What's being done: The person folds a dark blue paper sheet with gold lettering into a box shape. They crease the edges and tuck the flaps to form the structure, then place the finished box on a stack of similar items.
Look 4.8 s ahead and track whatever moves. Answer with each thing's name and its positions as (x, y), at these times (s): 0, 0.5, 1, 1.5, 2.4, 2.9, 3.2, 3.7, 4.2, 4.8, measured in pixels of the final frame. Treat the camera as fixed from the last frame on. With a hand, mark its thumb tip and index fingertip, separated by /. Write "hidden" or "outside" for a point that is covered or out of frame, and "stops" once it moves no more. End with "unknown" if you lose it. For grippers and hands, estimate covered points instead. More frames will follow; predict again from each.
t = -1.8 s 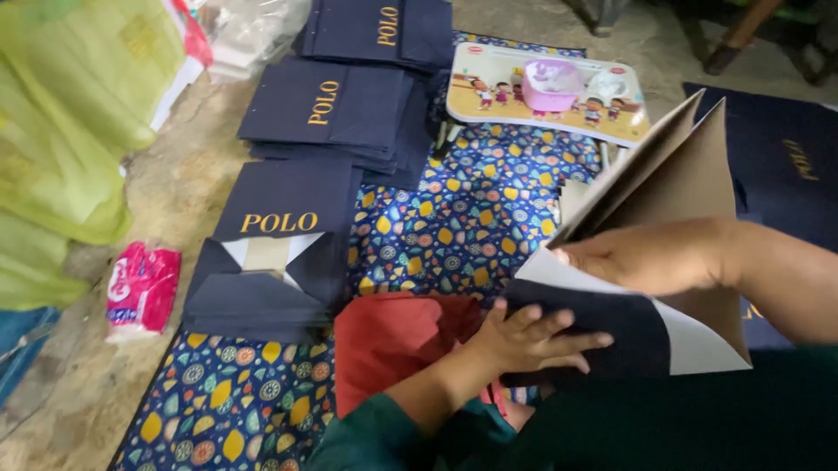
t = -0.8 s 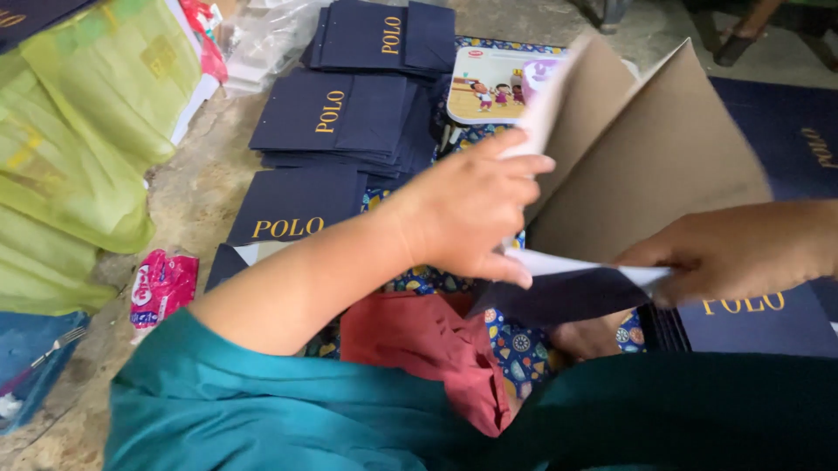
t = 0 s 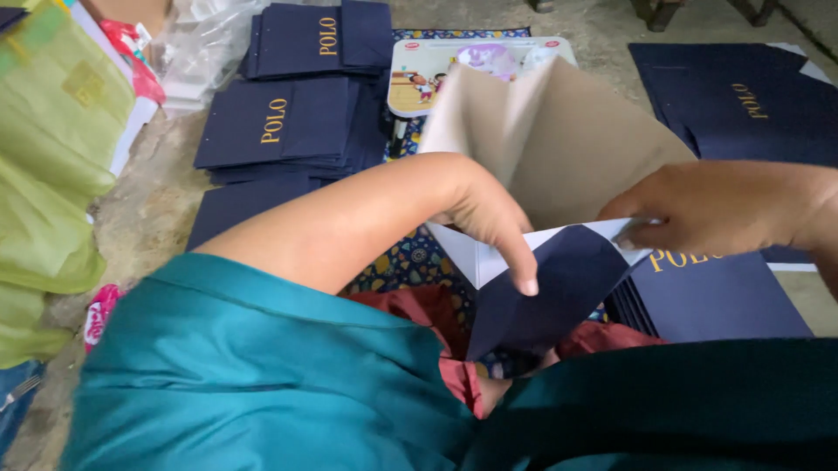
dark blue POLO paper bag: (550, 216) (534, 195) (536, 195) (521, 200) (486, 205) (522, 206) (517, 209) (512, 208) (542, 213) (540, 223)
left hand: (532, 289)/(523, 292) (502, 244)/(497, 241) (535, 235)/(527, 262) (464, 236)/(469, 235) (429, 218)/(498, 205) (395, 195)/(436, 191) (396, 240)/(425, 212) (460, 236)/(476, 186) (510, 273)/(532, 250) (512, 310)/(521, 251)
right hand: (630, 236)/(592, 247) (618, 201)/(595, 160) (544, 303)/(546, 231) (541, 303)/(533, 236) (569, 290)/(570, 220) (637, 284)/(609, 229) (621, 258)/(620, 205) (624, 253)/(593, 202) (550, 328)/(561, 246) (551, 312)/(562, 260)

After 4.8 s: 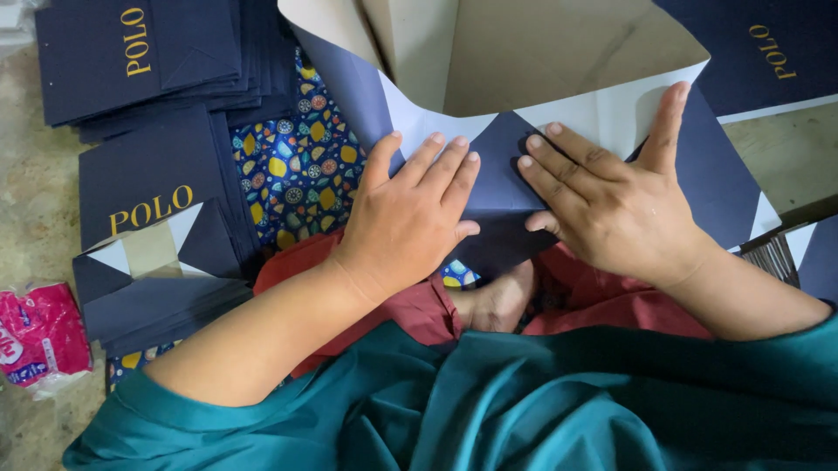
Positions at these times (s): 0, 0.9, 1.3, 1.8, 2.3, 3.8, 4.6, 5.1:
dark blue POLO paper bag: (491, 118) (482, 117) (483, 120) (479, 118) (458, 128) (394, 63) (442, 68) (434, 75)
left hand: (475, 226)/(474, 157) (472, 227)/(458, 162) (471, 228)/(456, 172) (483, 230)/(480, 178) (441, 193)/(444, 183) (435, 168)/(410, 127) (457, 173)/(444, 152) (451, 188)/(448, 165)
right hand: (518, 221)/(522, 158) (553, 243)/(558, 149) (569, 219)/(551, 173) (518, 240)/(518, 181) (630, 154)/(596, 94) (453, 151)/(433, 100) (462, 123)/(456, 140) (560, 110)/(512, 79)

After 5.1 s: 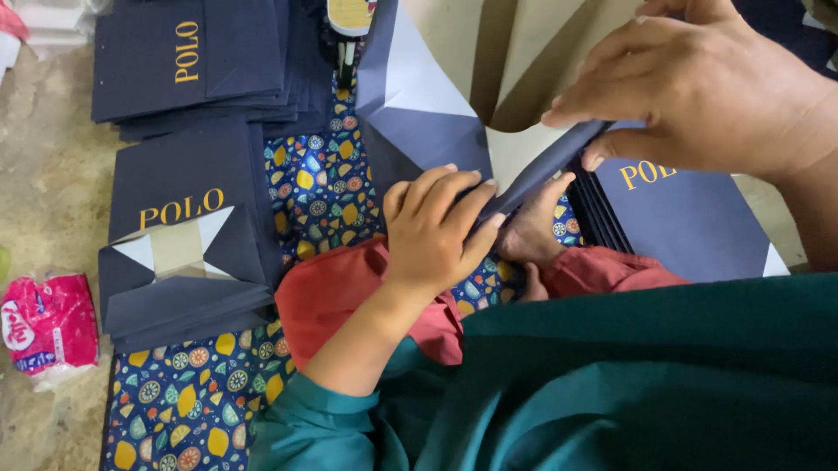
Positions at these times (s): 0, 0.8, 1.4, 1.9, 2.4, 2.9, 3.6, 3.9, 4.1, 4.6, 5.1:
dark blue POLO paper bag: (484, 105) (497, 105) (498, 106) (500, 105) (499, 107) (490, 125) (435, 99) (425, 106) (425, 103) (458, 84) (437, 87)
left hand: (496, 209)/(493, 188) (503, 215)/(506, 191) (510, 220)/(513, 205) (505, 213)/(505, 214) (495, 230)/(495, 214) (393, 183)/(337, 119) (468, 220)/(463, 190) (462, 152)/(410, 43) (429, 164)/(435, 90) (448, 157)/(468, 105) (437, 195)/(448, 106)
right hand: (603, 146)/(562, 114) (583, 147)/(575, 151) (545, 169)/(571, 179) (548, 145)/(576, 166) (597, 105)/(608, 140) (517, 290)/(600, 195) (522, 171)/(521, 148) (512, 163)/(507, 155) (524, 148)/(534, 119) (512, 176)/(511, 151) (497, 172)/(510, 144)

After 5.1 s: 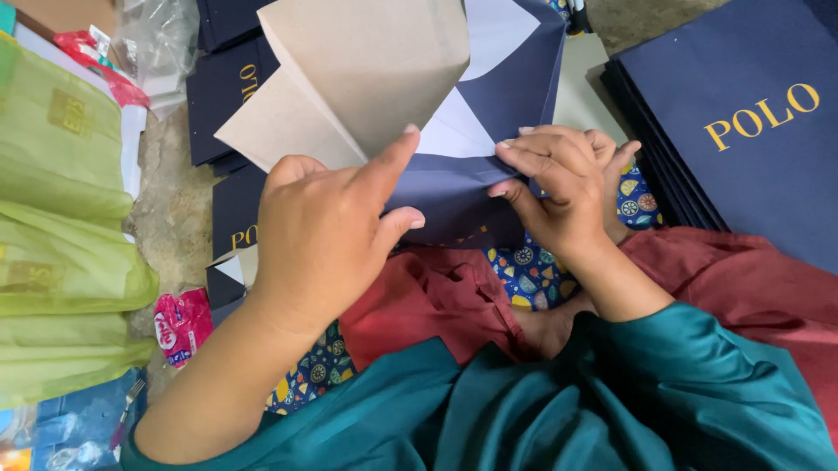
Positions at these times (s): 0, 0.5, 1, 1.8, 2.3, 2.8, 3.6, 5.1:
dark blue POLO paper bag: (412, 111) (410, 111) (414, 111) (411, 105) (404, 114) (400, 100) (395, 101) (472, 119)
left hand: (423, 221)/(412, 137) (405, 218)/(424, 149) (427, 203)/(438, 168) (430, 181)/(430, 162) (432, 185)/(432, 188) (444, 157)/(441, 163) (445, 149)/(463, 177) (391, 200)/(358, 190)
right hand: (492, 184)/(501, 153) (508, 205)/(496, 157) (496, 198)/(494, 142) (499, 191)/(515, 164) (507, 183)/(521, 190) (509, 175)/(505, 176) (509, 206)/(524, 120) (627, 25)/(614, 13)

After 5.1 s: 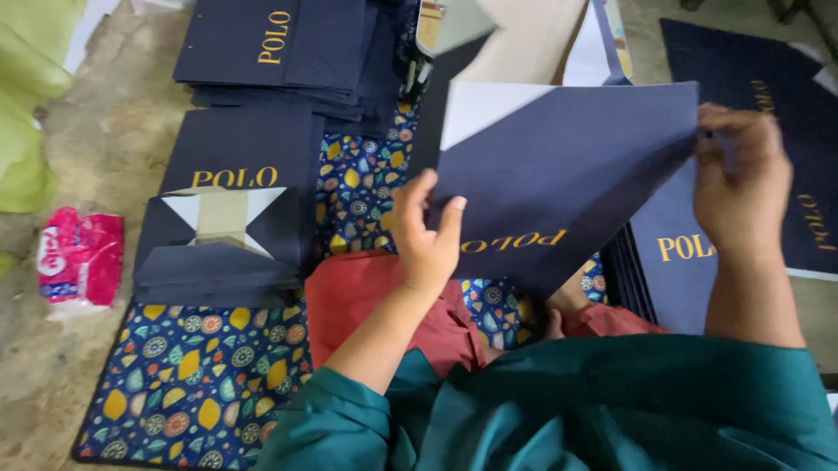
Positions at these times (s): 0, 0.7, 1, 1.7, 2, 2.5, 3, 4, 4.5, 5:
dark blue POLO paper bag: (550, 157) (549, 195) (585, 196) (489, 154) (544, 124) (567, 179) (608, 211) (622, 209) (613, 190) (588, 184)
left hand: (456, 198)/(432, 176) (540, 264)/(544, 222) (596, 213)/(594, 194) (509, 199)/(522, 185) (597, 199)/(596, 194) (489, 216)/(510, 138) (600, 287)/(542, 227) (619, 265)/(559, 196) (555, 219)/(527, 191) (521, 215)/(527, 173)
right hand: (710, 138)/(710, 125) (538, 126)/(557, 156) (511, 163)/(513, 174) (472, 214)/(502, 215) (493, 166)/(523, 201) (632, 273)/(615, 257) (676, 280)/(666, 286) (718, 244)/(718, 218) (591, 293)/(625, 235) (596, 292)/(629, 213)

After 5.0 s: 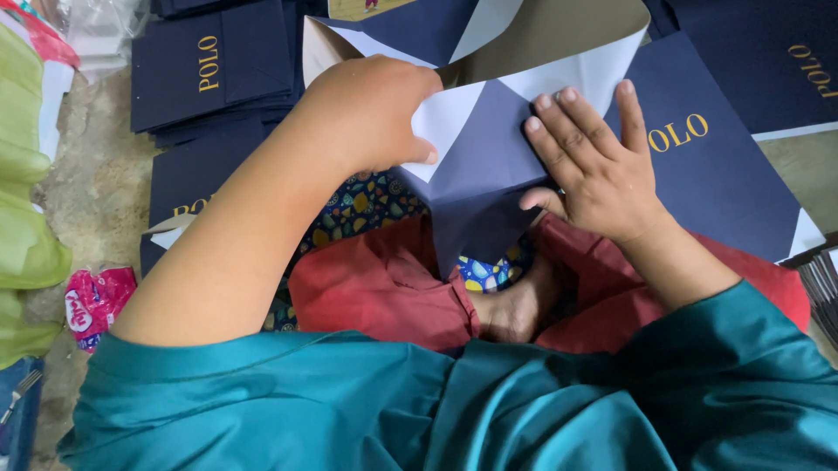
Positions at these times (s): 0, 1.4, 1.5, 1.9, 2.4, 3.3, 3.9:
dark blue POLO paper bag: (478, 105) (457, 115) (455, 114) (444, 117) (447, 129) (455, 124) (447, 112)
left hand: (426, 156)/(424, 114) (458, 210)/(445, 160) (455, 211)/(441, 161) (454, 211)/(434, 165) (456, 211)/(448, 177) (475, 208)/(471, 167) (404, 153)/(420, 160)
right hand: (519, 207)/(526, 121) (531, 198)/(539, 124) (531, 196)/(545, 119) (527, 194)/(514, 143) (526, 181)/(518, 162) (488, 204)/(484, 188) (568, 93)/(548, 64)

